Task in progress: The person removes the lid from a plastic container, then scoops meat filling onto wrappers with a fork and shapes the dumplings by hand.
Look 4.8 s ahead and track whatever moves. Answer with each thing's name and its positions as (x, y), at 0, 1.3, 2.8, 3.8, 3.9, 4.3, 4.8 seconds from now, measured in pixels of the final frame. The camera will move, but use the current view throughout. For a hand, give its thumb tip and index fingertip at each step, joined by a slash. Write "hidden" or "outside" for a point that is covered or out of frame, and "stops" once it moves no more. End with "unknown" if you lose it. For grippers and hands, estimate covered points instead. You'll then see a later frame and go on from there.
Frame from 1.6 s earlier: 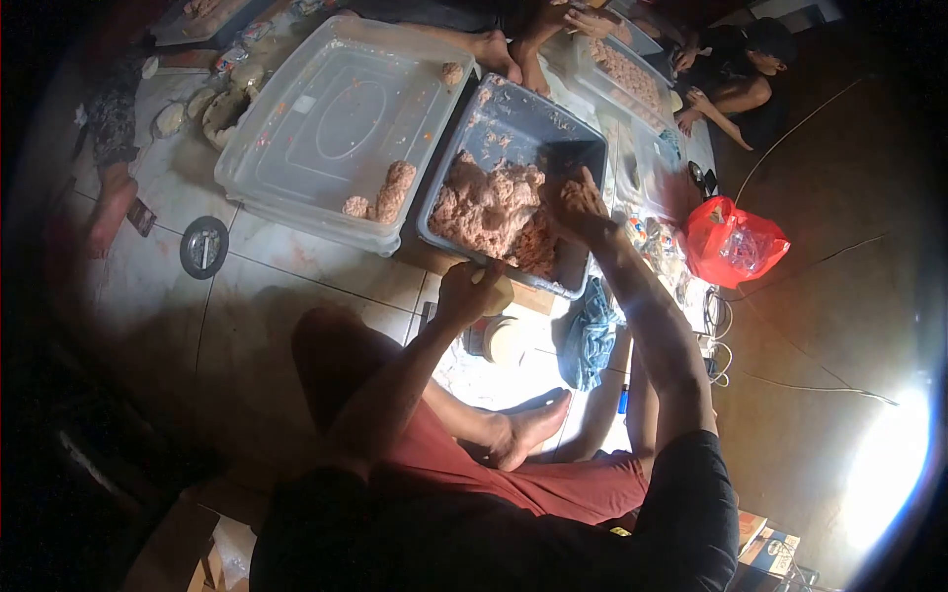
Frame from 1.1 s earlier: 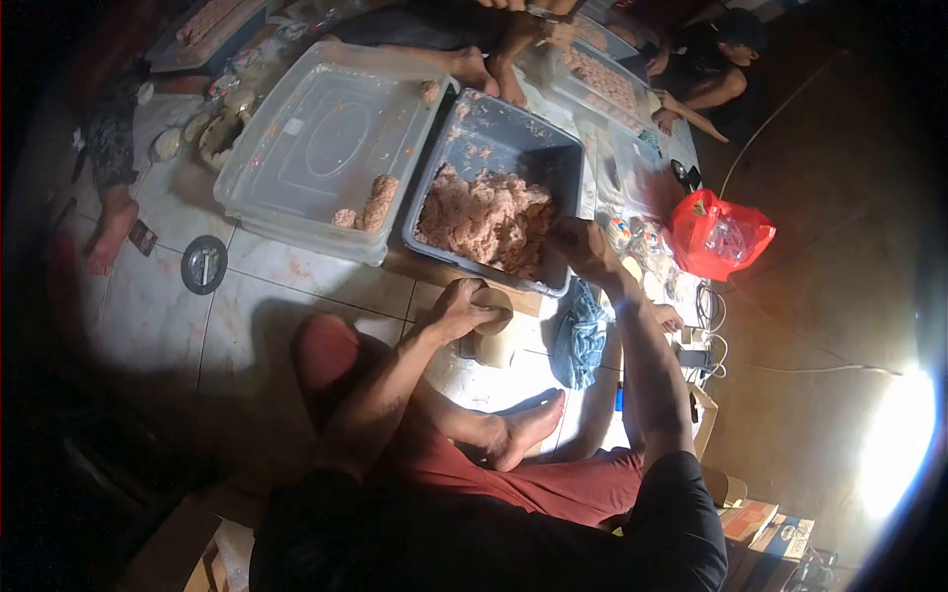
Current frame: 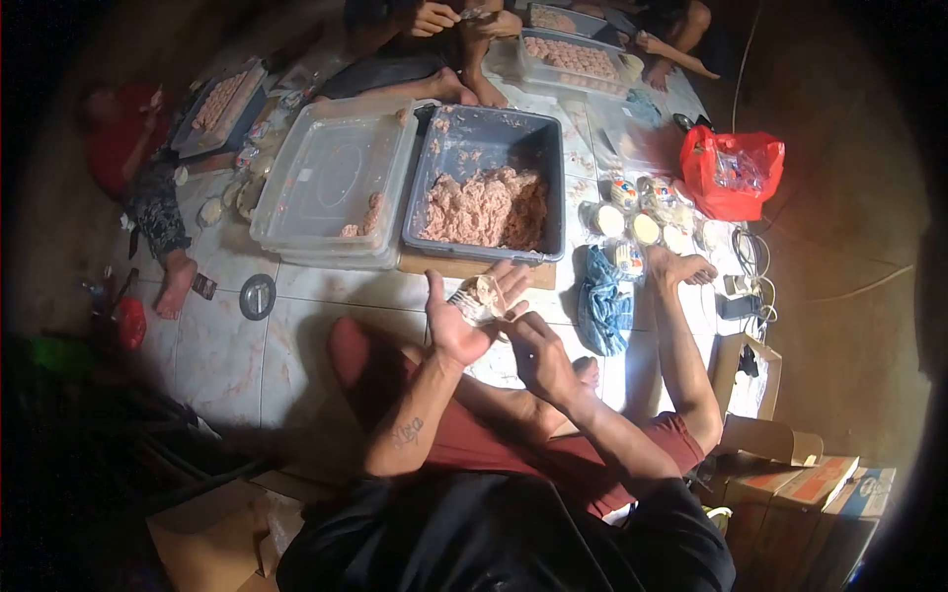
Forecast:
metal fork: (492, 314) (535, 310) (523, 316) (542, 297) (542, 294) (533, 326) (517, 339)
dumpling wrapper with meat filling: (477, 299) (485, 317) (474, 292) (444, 303) (441, 298) (466, 312) (473, 304)
left hand: (419, 270)/(497, 260) (463, 282)/(498, 286) (508, 312)/(492, 286) (417, 329)/(472, 315) (416, 324)/(469, 311) (450, 341)/(490, 325) (510, 330)/(488, 295)
right hand: (529, 344)/(509, 324) (525, 324)/(530, 314) (536, 343)/(529, 332) (560, 326)/(554, 314) (563, 327)/(556, 314) (547, 336)/(542, 335) (520, 360)/(506, 358)

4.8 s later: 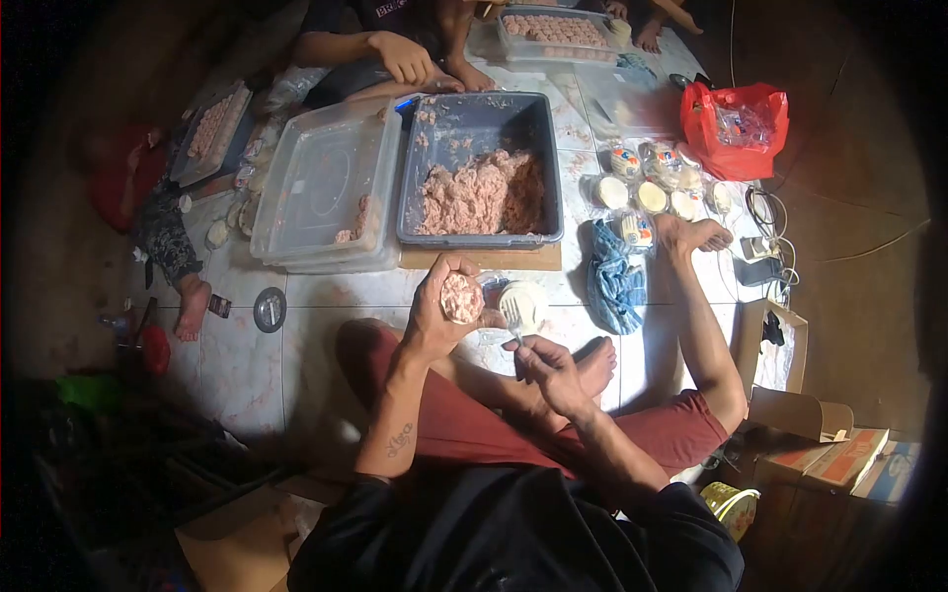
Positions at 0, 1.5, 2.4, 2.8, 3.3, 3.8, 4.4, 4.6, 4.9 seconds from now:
metal fork: (515, 327) hidden (474, 275) (506, 271) (501, 298) (511, 295) (510, 302) (491, 311) (495, 307)
dumpling wrapper with meat filling: (461, 297) (440, 286) (442, 288) (447, 291) (465, 290) (471, 287) (462, 300) (469, 299) (468, 294)
left hand: (501, 320)/(476, 286) (471, 295)/(451, 289) (472, 285)/(452, 280) (480, 298)/(461, 285) (499, 293)/(478, 289) (500, 307)/(481, 287) (494, 314)/(475, 295) (498, 317)/(482, 294) (494, 314)/(481, 285)
right hand: (520, 349)/(507, 348) (430, 204)/(436, 201) (495, 287)/(502, 283) (534, 296)/(538, 297) (535, 317)/(541, 315) (536, 317)/(541, 318) (534, 323)/(542, 324) (529, 326)/(535, 327) (527, 321)/(532, 323)

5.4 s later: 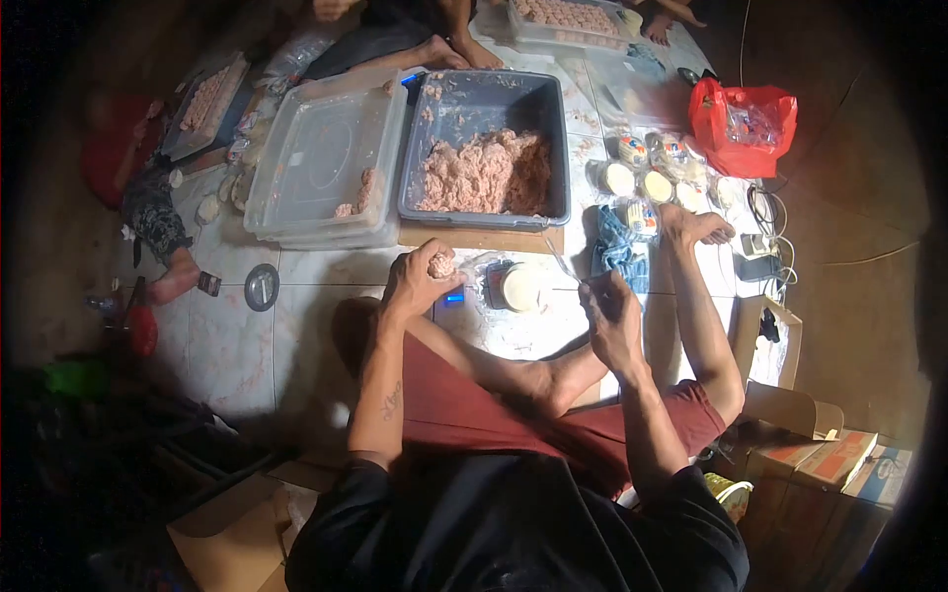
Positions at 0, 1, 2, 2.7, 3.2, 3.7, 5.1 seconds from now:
metal fork: (566, 266) (599, 291) (559, 231) hidden hidden hidden hidden
dumpling wrapper with meat filling: (441, 265) (453, 282) stops
dumpling wrapper with meat filling: hidden hidden (498, 266) (503, 249) (504, 251) (497, 227) (489, 268)
left hand: (463, 280)/(448, 258) (541, 306)/(538, 293) (497, 248)/(502, 241) (487, 217)/(506, 239) (488, 217)/(507, 238) (430, 207)/(497, 197) (444, 236)/(479, 216)
right hand: (584, 289)/(588, 295) (618, 312)/(623, 317) (575, 241)/(574, 232) (491, 169)/(486, 171) (500, 177)/(502, 179) (545, 239)/(539, 228) (508, 181)/(507, 178)

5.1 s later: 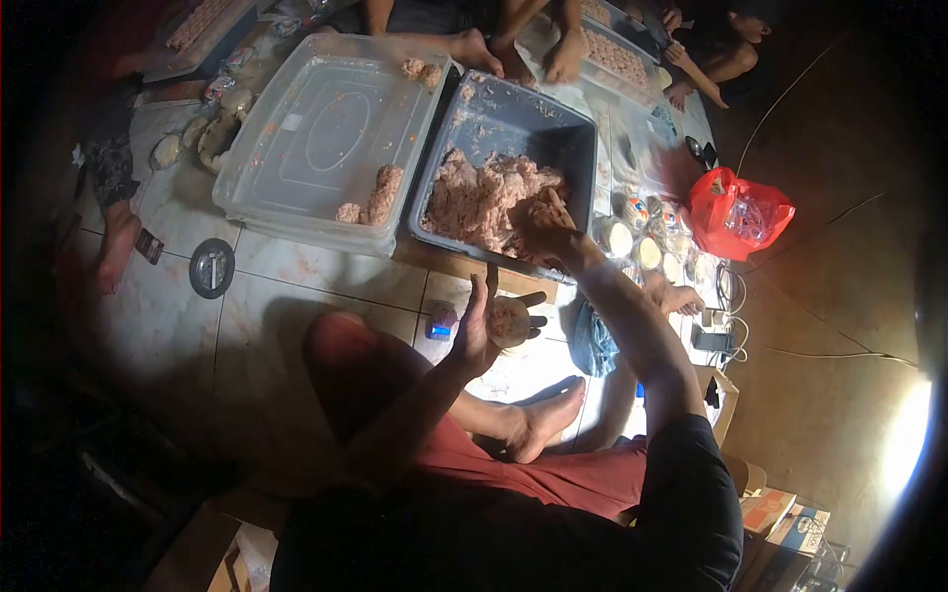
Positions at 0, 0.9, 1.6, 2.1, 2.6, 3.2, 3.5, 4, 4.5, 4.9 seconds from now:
metal fork: hidden hidden (463, 217) (478, 193) (510, 225) (550, 270) (551, 351) (562, 390) (557, 373) (570, 363)
dumpling wrapper with meat filling: (507, 321) (506, 311) (480, 295) (484, 300) (478, 297) (483, 301) (497, 325) (515, 355) (519, 363) (544, 381)
left hand: (467, 277)/(503, 259) (474, 268)/(526, 278) (467, 270)/(433, 242) (468, 270)/(445, 251) (464, 263)/(438, 243) (432, 267)/(494, 265) (463, 282)/(523, 290) (492, 303)/(544, 324) (493, 316)/(546, 330) (530, 332)/(551, 323)
right hand: (527, 220)/(526, 216) (576, 231)/(578, 223) (480, 204)/(482, 202) (506, 194)/(507, 195) (464, 207)/(467, 207) (576, 289)/(571, 279) (577, 367)/(572, 354) (583, 405)/(574, 388) (579, 393)/(574, 384) (569, 386)/(561, 385)

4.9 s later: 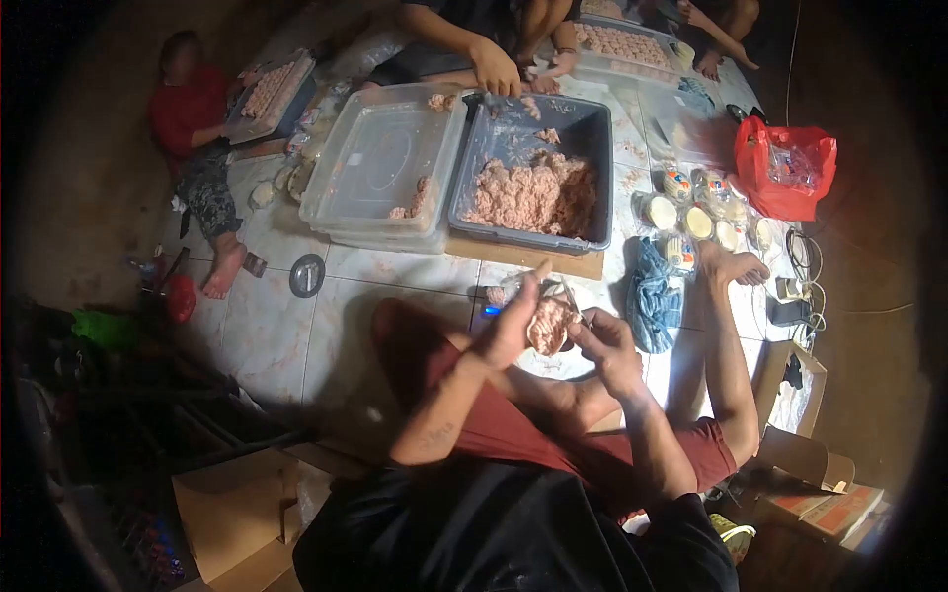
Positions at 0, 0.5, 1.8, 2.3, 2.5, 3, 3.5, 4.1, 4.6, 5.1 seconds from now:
metal fork: (573, 308) (586, 296) (599, 319) (595, 325) (584, 333) (571, 328) (568, 338) (559, 341) (570, 342) (587, 342)
dumpling wrapper with meat filling: (550, 326) (558, 330) (541, 307) (533, 289) (533, 288) (537, 308) (552, 317) (545, 319) (530, 303) (525, 305)
left hand: (522, 275)/(557, 275) (547, 341)/(565, 306) (576, 320)/(552, 296) (574, 315)/(554, 286) (564, 314)/(548, 289) (573, 323)/(558, 298) (579, 341)/(565, 309) (582, 354)/(567, 306) (573, 335)/(553, 298) (550, 334)/(544, 307)
right hand: (573, 329)/(571, 331) (584, 314)/(575, 314) (605, 342)/(596, 339) (597, 348)/(591, 342) (587, 353)/(575, 352) (569, 346)/(560, 339) (568, 357)/(562, 349) (563, 360)/(557, 355) (569, 361)/(561, 351) (602, 363)/(608, 349)

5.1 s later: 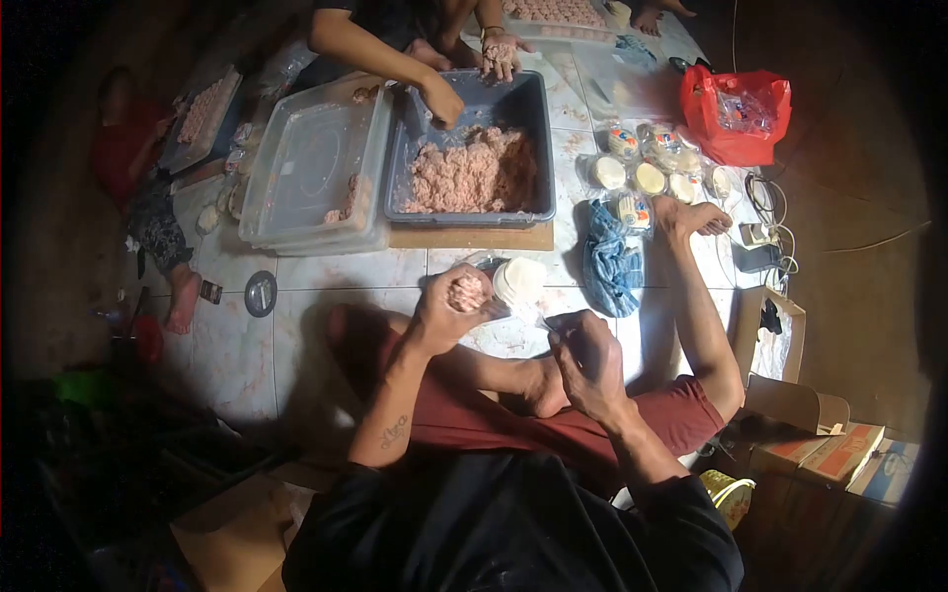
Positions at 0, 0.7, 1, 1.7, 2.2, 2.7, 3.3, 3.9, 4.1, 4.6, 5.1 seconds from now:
metal fork: (539, 321) (517, 243) (522, 247) (518, 303) (514, 301) (510, 300) (495, 302) (519, 290) (545, 276) (511, 279) (523, 290)
dumpling wrapper with meat filling: (468, 292) (486, 301) (470, 299) (476, 286) (478, 304) (477, 289) (479, 296) (473, 283) (466, 289) (423, 272) (394, 262)
left hand: (499, 317)/(489, 290) (516, 322)/(496, 304) (503, 325)/(482, 294) (508, 299)/(490, 273) (509, 332)/(495, 296) (510, 294)/(484, 284) (507, 308)/(493, 290) (512, 295)/(491, 286) (502, 302)/(482, 284) (457, 281)/(445, 264) (376, 245)/(399, 248)
right hand: (558, 341)/(562, 326) (547, 271)/(543, 267) (528, 268)/(529, 269) (555, 327)/(556, 325) (507, 235)/(510, 235) (542, 320)/(541, 311) (534, 323)/(537, 319) (555, 325)/(551, 315) (567, 308)/(565, 303) (534, 285)/(531, 279) (455, 291)/(455, 274)

